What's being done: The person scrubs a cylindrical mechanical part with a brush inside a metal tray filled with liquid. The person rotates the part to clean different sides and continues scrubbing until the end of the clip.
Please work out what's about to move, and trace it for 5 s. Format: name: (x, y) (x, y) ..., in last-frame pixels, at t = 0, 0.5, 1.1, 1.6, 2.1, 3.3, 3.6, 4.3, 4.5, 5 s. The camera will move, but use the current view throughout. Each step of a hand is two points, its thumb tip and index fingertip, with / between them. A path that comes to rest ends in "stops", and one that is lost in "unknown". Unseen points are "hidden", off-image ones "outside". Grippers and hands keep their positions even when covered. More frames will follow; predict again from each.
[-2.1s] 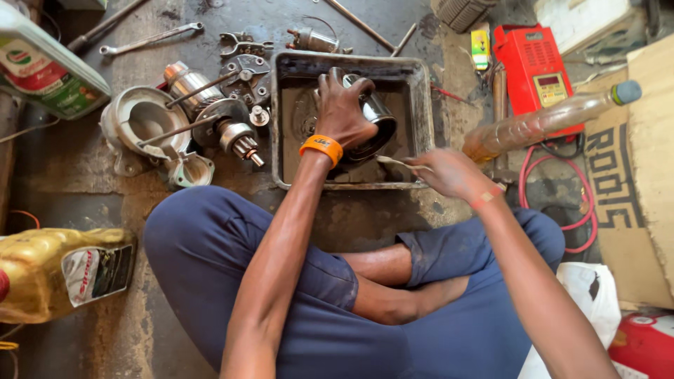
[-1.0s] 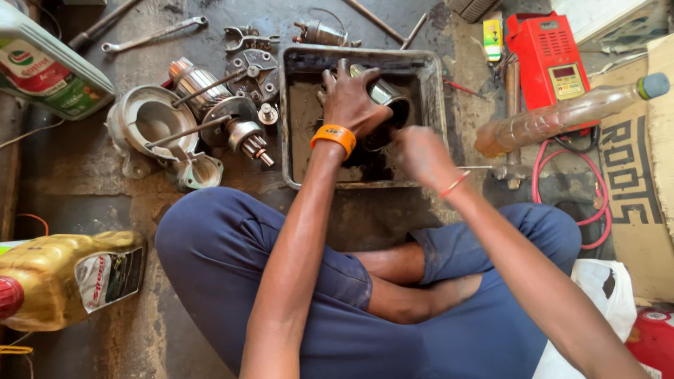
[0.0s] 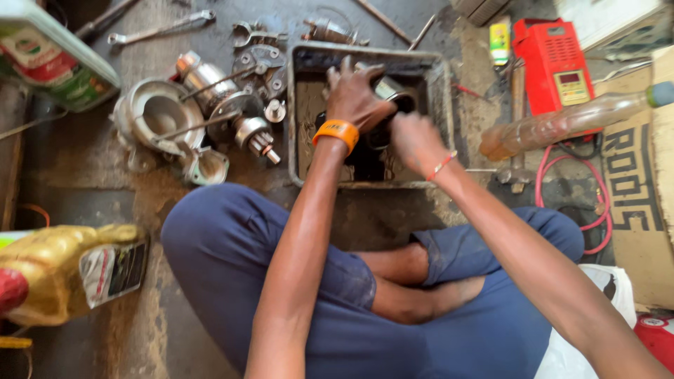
dark metal cylindrical motor housing: (389, 101) (386, 101) (388, 103) (401, 115) (397, 112) (413, 105) (412, 105) (396, 102) (395, 100) (394, 96)
small cleaning brush: (398, 132) (399, 131) (393, 134) (417, 167) (439, 178) (429, 178) (437, 176) (436, 154) (412, 137) (413, 138)
left hand: (385, 106)/(378, 62) (385, 100)/(377, 62) (391, 106)/(386, 67) (411, 140)/(415, 86) (395, 160)/(391, 84) (418, 150)/(385, 74) (411, 146)/(389, 69) (395, 108)/(362, 60) (400, 107)/(364, 57) (400, 110)/(364, 59)
right hand: (390, 138)/(392, 133) (407, 155)/(402, 149) (402, 159)/(402, 156) (435, 185)/(423, 171) (453, 193)/(439, 176) (446, 194)/(435, 178) (449, 187)/(437, 171) (456, 175)/(442, 158) (425, 151)/(420, 147) (412, 143)/(403, 138)

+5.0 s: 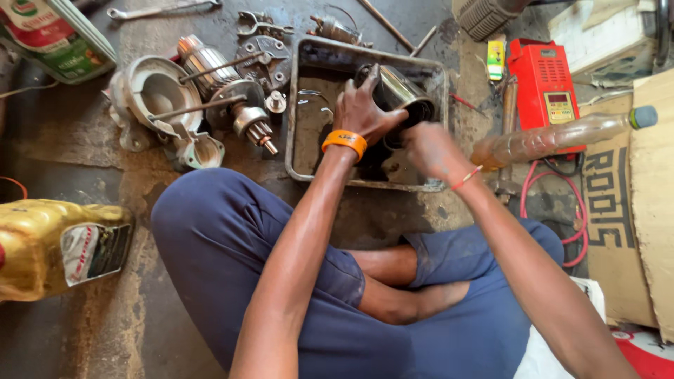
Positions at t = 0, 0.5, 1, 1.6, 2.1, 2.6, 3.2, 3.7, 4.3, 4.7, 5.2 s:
dark metal cylindrical motor housing: (399, 100) (399, 101) (402, 102) (404, 101) (411, 110) (416, 124) (404, 119) (388, 115) (390, 106) stops
small cleaning brush: (415, 143) (415, 145) (415, 146) (415, 153) (415, 159) (427, 190) (430, 187) (424, 163) (415, 160) (409, 158) (401, 155)
left hand: (405, 114)/(373, 62) (410, 116)/(377, 61) (408, 118)/(376, 62) (408, 121)/(381, 63) (417, 132)/(393, 73) (413, 164)/(409, 81) (405, 151)/(413, 81) (396, 106)/(376, 74) (398, 106)/(378, 74) (398, 111)/(379, 78) (398, 106)/(377, 70)
right hand: (414, 147)/(404, 143) (409, 145)/(407, 142) (425, 158)/(419, 154) (417, 152)/(412, 150) (435, 178)/(424, 163) (443, 212)/(436, 198) (450, 205)/(436, 187) (448, 177)/(432, 161) (402, 149)/(396, 145) (395, 144)/(390, 140) (406, 164)/(400, 159)

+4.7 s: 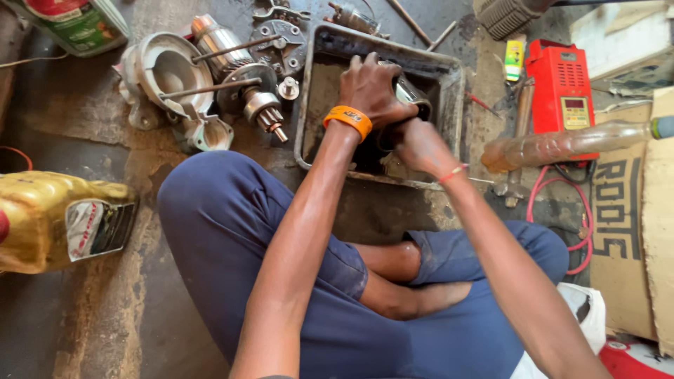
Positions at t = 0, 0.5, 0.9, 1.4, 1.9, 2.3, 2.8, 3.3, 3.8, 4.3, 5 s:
dark metal cylindrical motor housing: (403, 102) (403, 107) (404, 105) (406, 102) (407, 117) (415, 114) (424, 112) (423, 112) (423, 110) (423, 112) (419, 102)
small cleaning brush: (420, 158) (412, 154) (410, 144) (421, 158) (432, 170) (440, 169) (440, 165) (442, 163) (418, 159) (417, 168) (423, 144)
left hand: (414, 110)/(396, 74) (414, 104)/(395, 65) (410, 104)/(392, 73) (417, 117)/(400, 78) (432, 141)/(426, 98) (415, 158)/(394, 76) (408, 156)/(422, 83) (415, 146)/(421, 87) (419, 130)/(418, 77) (420, 112)/(408, 68) (425, 116)/(413, 61)
right hand: (407, 142)/(400, 138) (418, 163)/(411, 158) (421, 164)/(410, 155) (402, 151)/(401, 149) (443, 188)/(433, 175) (449, 187)/(441, 164) (448, 185)/(441, 164) (454, 185)/(446, 164) (429, 161)/(421, 155) (438, 179)/(433, 176) (447, 162)/(433, 149)

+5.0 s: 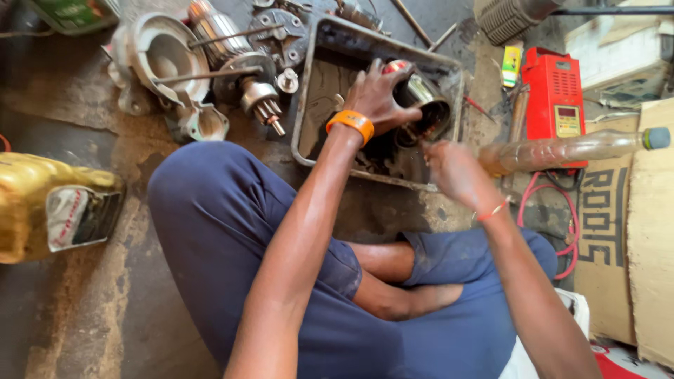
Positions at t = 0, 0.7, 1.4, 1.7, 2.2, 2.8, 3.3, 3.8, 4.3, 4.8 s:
dark metal cylindrical motor housing: (417, 100) (422, 96) (427, 101) (425, 100) (422, 103) (428, 104) (426, 104) (419, 108) (419, 107) (422, 118)
small cleaning brush: (420, 142) hidden hidden hidden (416, 145) (425, 146) (420, 161) (416, 176) (434, 168) (431, 173)
left hand: (423, 114)/(414, 59) (421, 114)/(410, 64) (425, 117)/(410, 67) (427, 122)/(421, 65) (422, 117)/(413, 63) (421, 113)/(408, 62) (427, 135)/(429, 74) (414, 143)/(431, 94) (389, 161)/(394, 71) (410, 154)/(414, 75)
right hand: (442, 161)/(430, 147) (431, 150)/(425, 144) (436, 145)/(430, 144) (432, 138)/(424, 141) (438, 158)/(428, 152) (444, 163)/(438, 162) (429, 146)/(424, 141) (426, 194)/(415, 182) (448, 193)/(437, 171) (444, 196)/(432, 172)

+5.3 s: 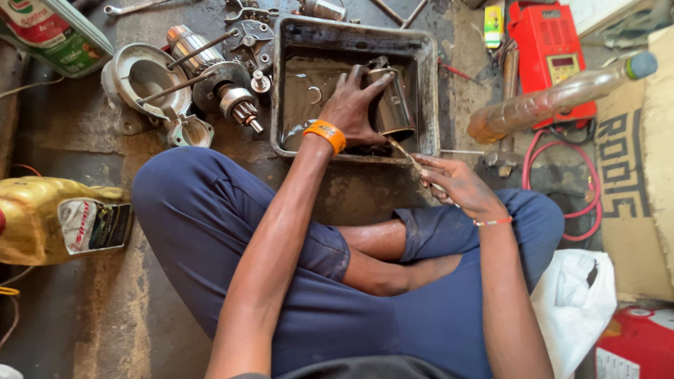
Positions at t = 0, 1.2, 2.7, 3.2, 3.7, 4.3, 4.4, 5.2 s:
dark metal cylindrical motor housing: (388, 104) (364, 82) (362, 81) (359, 77) (367, 83) (368, 75) (364, 78) (390, 77)
small cleaning brush: (409, 157) (399, 125) (363, 128) (369, 130) (375, 133) (391, 131) (393, 130) (414, 127)
left hand: (385, 143)/(393, 71) (370, 85)/(350, 44) (368, 90)/(351, 46) (369, 92)/(352, 48) (382, 106)/(373, 64) (380, 92)/(358, 45) (379, 94)/(360, 46) (377, 132)/(363, 52)
right hand: (425, 173)/(413, 157) (413, 142)/(404, 124) (379, 141)/(377, 136) (371, 125)/(364, 121) (386, 140)/(386, 133) (386, 141)/(384, 138) (383, 140)/(381, 134) (427, 148)/(422, 137)

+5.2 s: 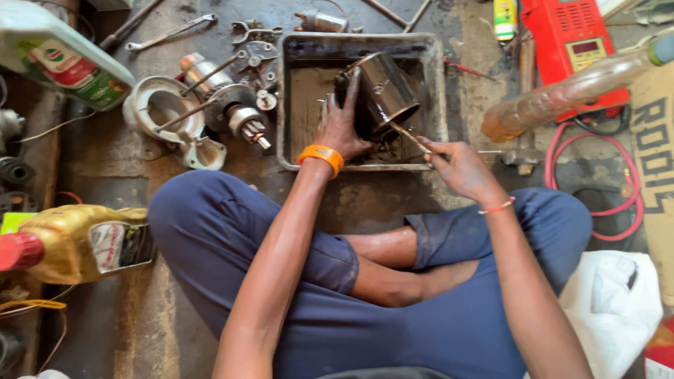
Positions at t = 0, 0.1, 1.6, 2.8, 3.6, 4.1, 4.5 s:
dark metal cylindrical motor housing: (382, 91) (372, 91) (364, 90) (370, 93) (368, 98) (372, 96) (374, 96)
small cleaning brush: (411, 137) (402, 140) hidden hidden (385, 131) (403, 136) (383, 136)
left hand: (375, 145)/(353, 70) (380, 135)/(344, 63) (366, 99)/(336, 57) (374, 108)/(346, 61) (369, 102)/(340, 64) (369, 105)/(345, 65) (377, 111)/(354, 65)
right hand: (425, 157)/(419, 146) (420, 160)/(412, 142) (388, 140)/(386, 138) (381, 146)/(387, 139) (391, 146)/(384, 136) (409, 155)/(405, 151) (403, 146)/(389, 128)

